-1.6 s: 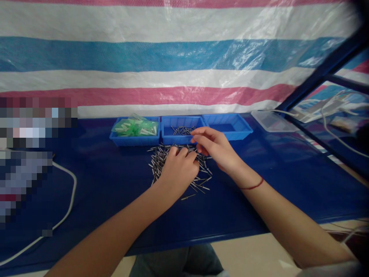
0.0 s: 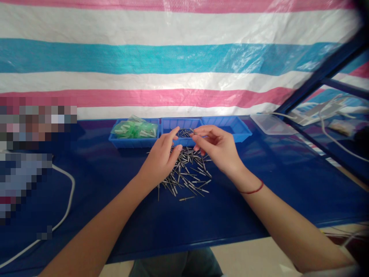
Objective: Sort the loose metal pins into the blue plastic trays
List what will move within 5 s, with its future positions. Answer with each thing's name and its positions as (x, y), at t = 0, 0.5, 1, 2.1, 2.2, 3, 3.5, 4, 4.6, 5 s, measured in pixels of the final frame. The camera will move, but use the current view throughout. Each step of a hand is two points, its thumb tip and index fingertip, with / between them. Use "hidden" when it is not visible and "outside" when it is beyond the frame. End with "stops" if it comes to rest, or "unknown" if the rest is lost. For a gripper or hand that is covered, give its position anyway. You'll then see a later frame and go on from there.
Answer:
left hand: (180, 148)/(181, 130) (197, 162)/(198, 161) (194, 163)/(192, 164) (192, 166)/(191, 166) (189, 164)/(187, 166) (190, 154)/(188, 155) (182, 151)/(182, 147) (180, 149)/(181, 146) (181, 149)/(183, 147) (187, 155)/(188, 155)
right hand: (193, 139)/(193, 133) (199, 134)/(196, 129) (196, 137)/(194, 134) (194, 141)/(190, 137) (194, 141)/(189, 138) (194, 141)/(190, 141) (187, 148)/(185, 152) (185, 150)/(184, 152) (189, 148)/(191, 150) (195, 132)/(196, 127)

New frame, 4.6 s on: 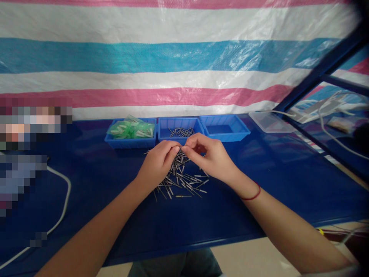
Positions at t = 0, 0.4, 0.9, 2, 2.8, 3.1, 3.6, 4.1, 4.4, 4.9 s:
left hand: (178, 150)/(181, 148) (185, 155)/(186, 155) (182, 166)/(179, 166) (177, 163)/(175, 164) (177, 165)/(176, 166) (182, 157)/(181, 161) (180, 146)/(178, 146) (180, 148)/(181, 143) (179, 147)/(180, 143) (181, 149)/(183, 144)
right hand: (186, 149)/(188, 151) (193, 132)/(194, 127) (203, 153)/(204, 157) (197, 155)/(197, 157) (196, 157)/(195, 159) (196, 157)/(194, 159) (180, 155)/(180, 159) (182, 152)/(179, 155) (185, 148)/(185, 147) (188, 144)/(191, 144)

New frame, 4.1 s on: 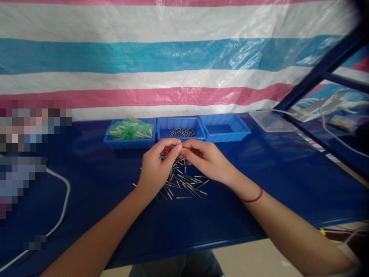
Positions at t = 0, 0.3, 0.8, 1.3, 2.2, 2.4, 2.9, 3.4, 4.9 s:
thin metal pin: hidden hidden hidden hidden (183, 147) (182, 146) (184, 142) (194, 127) hidden
left hand: (179, 148)/(180, 143) (178, 148)/(179, 143) (180, 150)/(182, 145) (183, 158)/(185, 153) (179, 149)/(180, 145) (178, 149)/(178, 147) (178, 148)/(180, 145) (178, 148)/(178, 137) (196, 159)/(193, 158)
right hand: (182, 152)/(178, 156) (185, 148)/(185, 147) (187, 145)/(191, 144) (197, 134)/(195, 125) (184, 149)/(183, 156) (183, 149)/(182, 155) (186, 146)/(184, 144) (194, 129)/(195, 127) (193, 138)/(192, 134)

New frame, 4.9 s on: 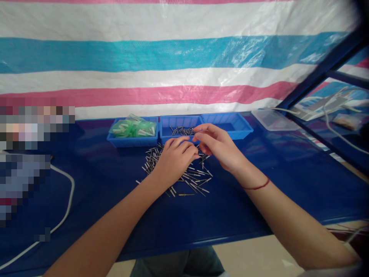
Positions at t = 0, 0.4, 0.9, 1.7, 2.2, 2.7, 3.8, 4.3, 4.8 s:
left hand: (198, 157)/(195, 156) (191, 147)/(190, 146) (183, 147)/(183, 141) (181, 146)/(182, 144) (179, 145)/(185, 142) (170, 156)/(175, 156) (173, 154)/(171, 157) (177, 146)/(179, 147) (180, 148)/(182, 150)
right hand: (196, 136)/(195, 132) (191, 141)/(190, 139) (185, 144)/(184, 152) (185, 145)/(184, 150) (188, 144)/(188, 142) (202, 132)/(201, 120) (187, 150)/(182, 145) (183, 150)/(180, 150) (183, 150)/(185, 150)

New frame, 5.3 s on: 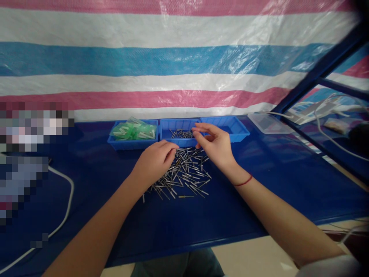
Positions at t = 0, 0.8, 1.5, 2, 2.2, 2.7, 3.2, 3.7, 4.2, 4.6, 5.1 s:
thin metal pin: hidden hidden hidden hidden hidden hidden hidden hidden hidden (181, 145) (162, 146)
left hand: (175, 151)/(179, 151) (176, 155)/(169, 152) (177, 149)/(179, 148) (184, 152)/(183, 155) (184, 153)/(182, 155) (180, 148)/(178, 149) (183, 159)/(187, 152) (185, 158)/(187, 154) (185, 158)/(184, 158) (177, 147)/(179, 144) (163, 152)/(164, 151)
right hand: (194, 133)/(195, 126) (193, 142)/(189, 140) (183, 148)/(183, 148) (185, 150)/(185, 149) (186, 149)/(183, 148) (186, 150)/(180, 148) (200, 127)/(194, 132) (196, 136)/(189, 136) (193, 140)/(188, 141) (184, 153)/(181, 147) (162, 149)/(161, 149)

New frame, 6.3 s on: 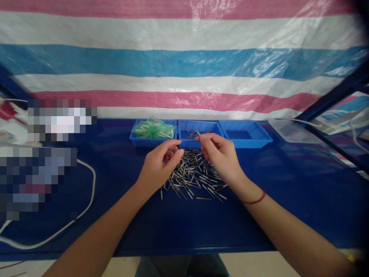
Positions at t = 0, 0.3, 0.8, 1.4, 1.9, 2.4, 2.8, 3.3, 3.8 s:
left hand: (181, 153)/(181, 144) (179, 155)/(183, 152) (192, 167)/(190, 167) (190, 160)/(187, 162) (188, 152)/(188, 153) (191, 155)/(190, 157) (188, 152)/(184, 153) (191, 152)/(187, 147) (193, 168)/(188, 170)
right hand: (202, 137)/(195, 142) (210, 130)/(203, 132) (202, 142)/(195, 145) (202, 144)/(196, 148) (193, 150)/(192, 152) (193, 152)/(188, 150) (196, 150)/(188, 148) (195, 148)/(189, 152) (208, 132)/(201, 137)

